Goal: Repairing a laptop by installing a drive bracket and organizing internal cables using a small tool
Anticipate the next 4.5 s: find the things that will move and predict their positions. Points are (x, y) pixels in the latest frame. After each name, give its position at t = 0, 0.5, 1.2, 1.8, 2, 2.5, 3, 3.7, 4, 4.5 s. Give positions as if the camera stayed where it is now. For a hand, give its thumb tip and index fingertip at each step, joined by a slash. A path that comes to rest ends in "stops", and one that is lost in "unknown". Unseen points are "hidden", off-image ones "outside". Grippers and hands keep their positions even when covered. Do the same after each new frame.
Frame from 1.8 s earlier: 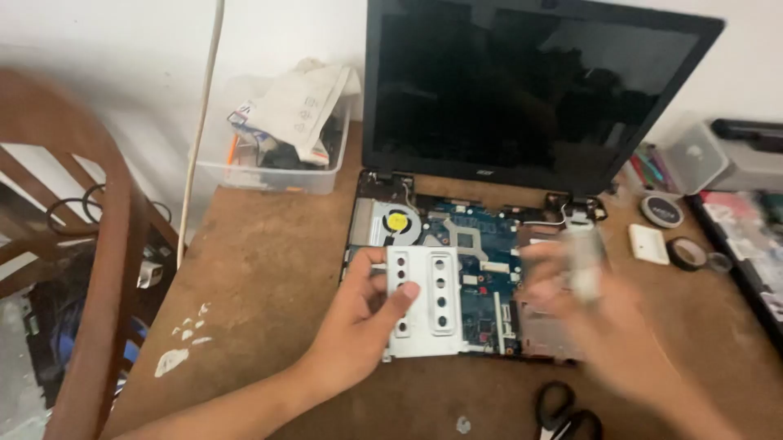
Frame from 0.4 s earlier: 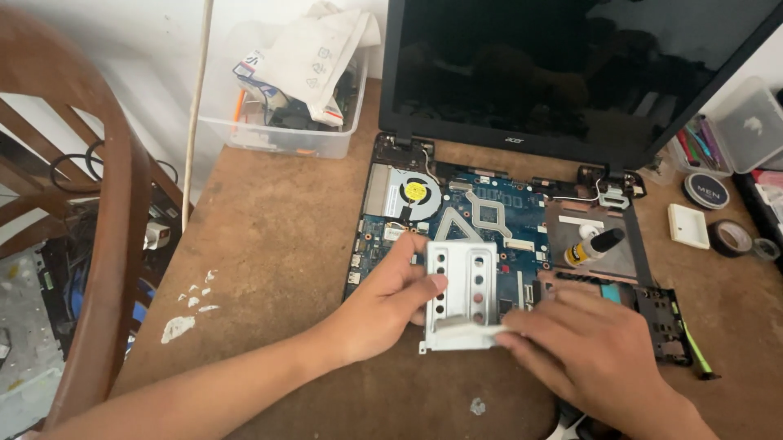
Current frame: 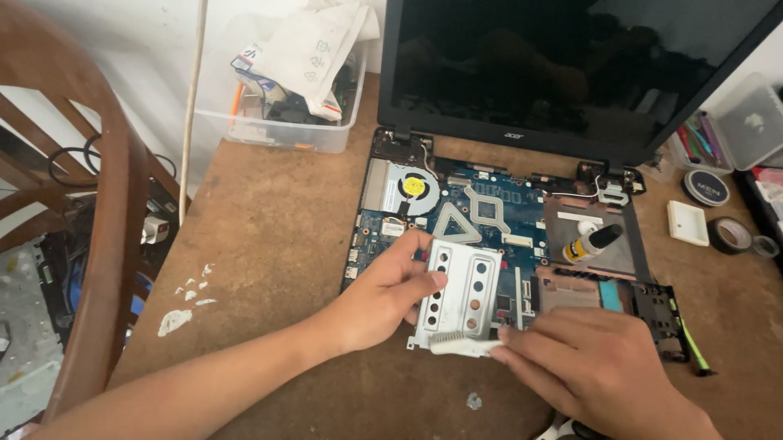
perforated metal drive bracket: (459, 297) (458, 302) (446, 275) (446, 276) (446, 277) (447, 279) (459, 297) (479, 345) stops
white cleaning brush: (489, 348) (513, 308) (536, 395) stops
small bottle with yellow label: (579, 249) (579, 249) (579, 249) (579, 249) (579, 249) (579, 249) (584, 256) (527, 370) (522, 368) (533, 348)
black bottle cap: (606, 236) (606, 236) (606, 236) (612, 232) (654, 221) (634, 257) (630, 256) (622, 255) stops
left hand: (442, 275)/(442, 269) (444, 278)/(443, 268) (436, 269)/(429, 245) (437, 272)/(431, 246) (436, 271)/(428, 247) (437, 273)/(431, 249) (440, 279)/(446, 266) (467, 318)/(470, 307) stops
right hand: (496, 350)/(511, 346) (526, 315)/(535, 313) (587, 277)/(621, 304) (593, 242)/(621, 225) (632, 229)/(642, 222) (625, 266)/(631, 238) (573, 275)/(573, 237) (508, 395)/(499, 350) (501, 387)/(498, 352) (506, 372)/(505, 329)

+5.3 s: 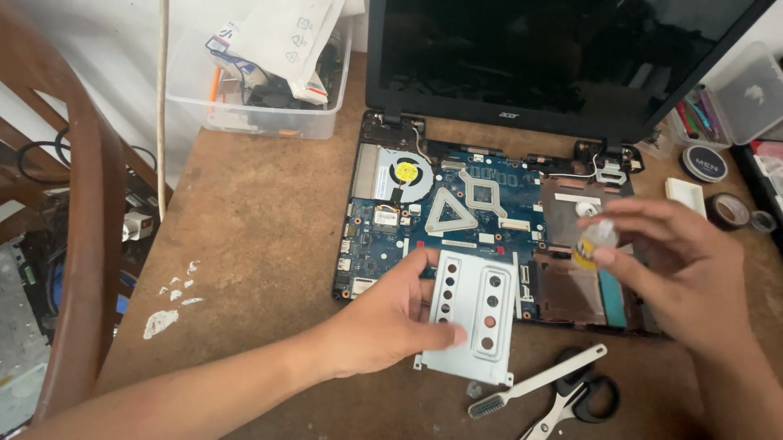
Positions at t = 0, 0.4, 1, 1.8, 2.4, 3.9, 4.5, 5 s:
perforated metal drive bracket: (471, 318) (464, 318) (472, 317) (473, 323) (473, 330) stops
small bottle with yellow label: (593, 244) (589, 221) (583, 226) stops
left hand: (461, 337)/(462, 279) (457, 321)/(461, 280) (462, 351)/(466, 293) (457, 310)/(473, 289) stops
right hand: (594, 256)/(603, 210) (595, 232)/(609, 205) (587, 238)/(603, 199) (473, 398)/(471, 323) (486, 422)/(475, 346) (482, 429)/(462, 355) (484, 415)/(471, 344) (473, 419)/(470, 343)

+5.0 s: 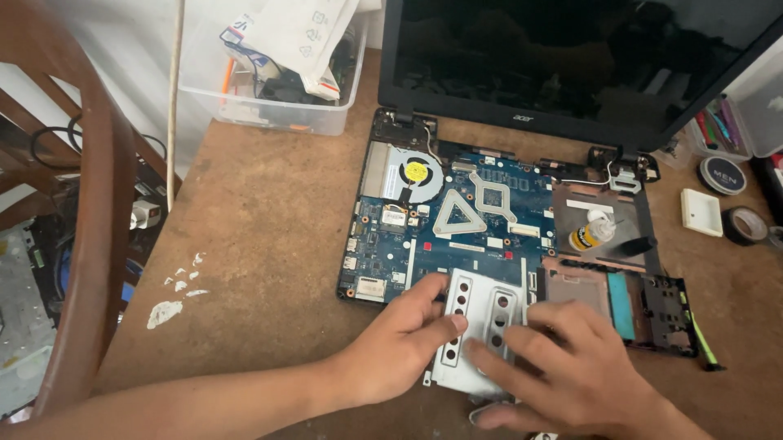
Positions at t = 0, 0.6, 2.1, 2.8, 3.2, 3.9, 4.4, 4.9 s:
left hand: (464, 320)/(477, 295) (466, 324)/(480, 299) (465, 318)/(476, 303) (466, 326)/(477, 307) (467, 324)/(482, 301) (462, 313)/(475, 310) (464, 312)/(478, 311) (465, 314)/(475, 318)
right hand: (478, 426)/(477, 348) (475, 432)/(470, 359) (491, 429)/(473, 355) (491, 417)/(474, 340) (462, 390)/(450, 394) (501, 433)/(471, 360) (498, 433)/(470, 356) (508, 432)/(470, 353)

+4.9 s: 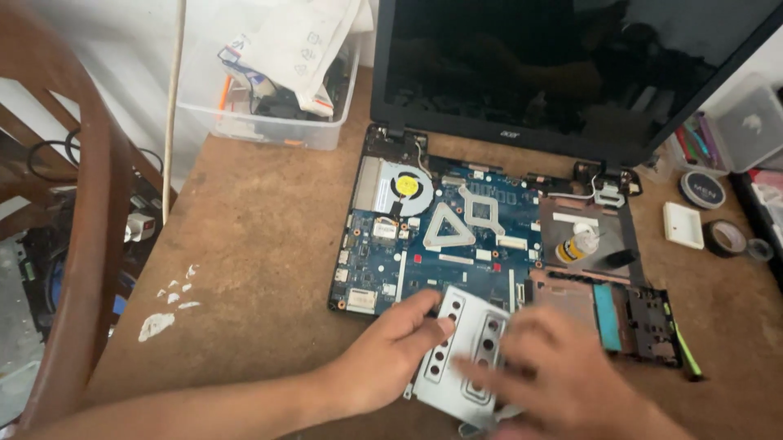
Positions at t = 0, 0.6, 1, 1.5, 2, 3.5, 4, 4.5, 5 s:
perforated metal drive bracket: (464, 356) (464, 356) (463, 356) (463, 357) (467, 347) (464, 325) (487, 321) (494, 335) (492, 338)
left hand: (454, 325)/(464, 329) (455, 326)/(462, 329) (453, 325)/(457, 329) (453, 323)/(457, 332) (451, 318)/(467, 316) (441, 296)/(455, 298) (459, 330)/(480, 302) (471, 338)/(481, 328) (469, 342)/(481, 322)
right hand: outside/(458, 362) (473, 395)/(456, 378) (485, 382)/(458, 362) (490, 435)/(458, 361) (478, 402)/(521, 401) (505, 365)/(531, 326) (479, 351)/(506, 272) (481, 363)/(514, 269) (473, 371)/(507, 271)

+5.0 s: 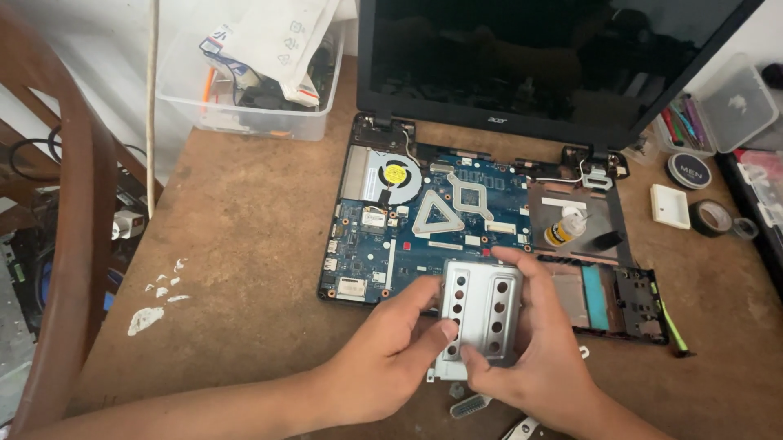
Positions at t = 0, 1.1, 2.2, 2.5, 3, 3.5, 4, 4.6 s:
perforated metal drive bracket: (478, 318) (476, 324) (472, 320) (477, 324) (486, 327) (475, 349) (467, 366) (469, 368)
left hand: (455, 321)/(468, 302) (454, 326)/(464, 312) (449, 321)/(465, 302) (457, 328)/(459, 320) (462, 340)/(473, 326) (447, 361)/(465, 336) (445, 383)/(445, 354) (446, 382)/(446, 358)
right hand: (461, 350)/(493, 252) (463, 344)/(488, 267) (471, 336)/(482, 263) (465, 336)/(487, 272) (461, 352)/(502, 303) (517, 363)/(516, 339) (487, 373)/(489, 356) (495, 384)/(495, 359)

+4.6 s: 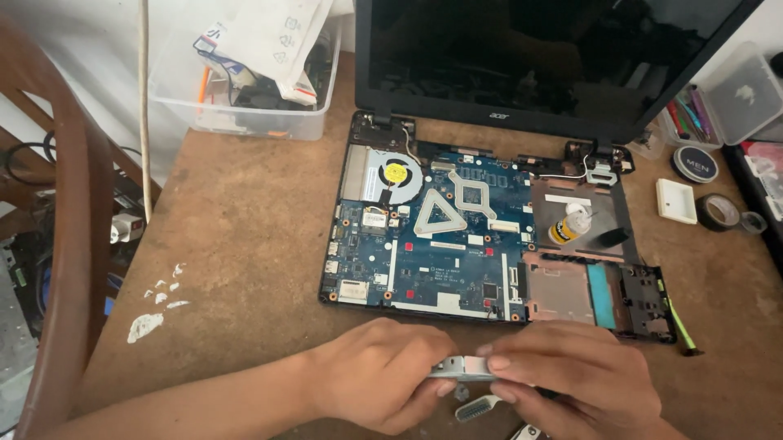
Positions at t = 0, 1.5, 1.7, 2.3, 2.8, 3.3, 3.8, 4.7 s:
perforated metal drive bracket: (471, 369) (486, 388) (488, 389) (491, 396) (489, 397) (488, 389) (483, 378) (484, 383)
left hand: (447, 384)/(447, 359) (461, 392)/(461, 373) (464, 393)/(464, 373) (464, 397)/(463, 382) (466, 400)/(460, 382) (463, 390)/(462, 375) (460, 386)/(451, 372) (466, 391)/(456, 376)
right hand: (497, 386)/(497, 360) (513, 373)/(507, 379) (510, 387)/(509, 384) (511, 386)/(510, 392) (504, 399)/(505, 402) (510, 387)/(501, 392) (532, 357)/(492, 368) (515, 374)/(490, 378)

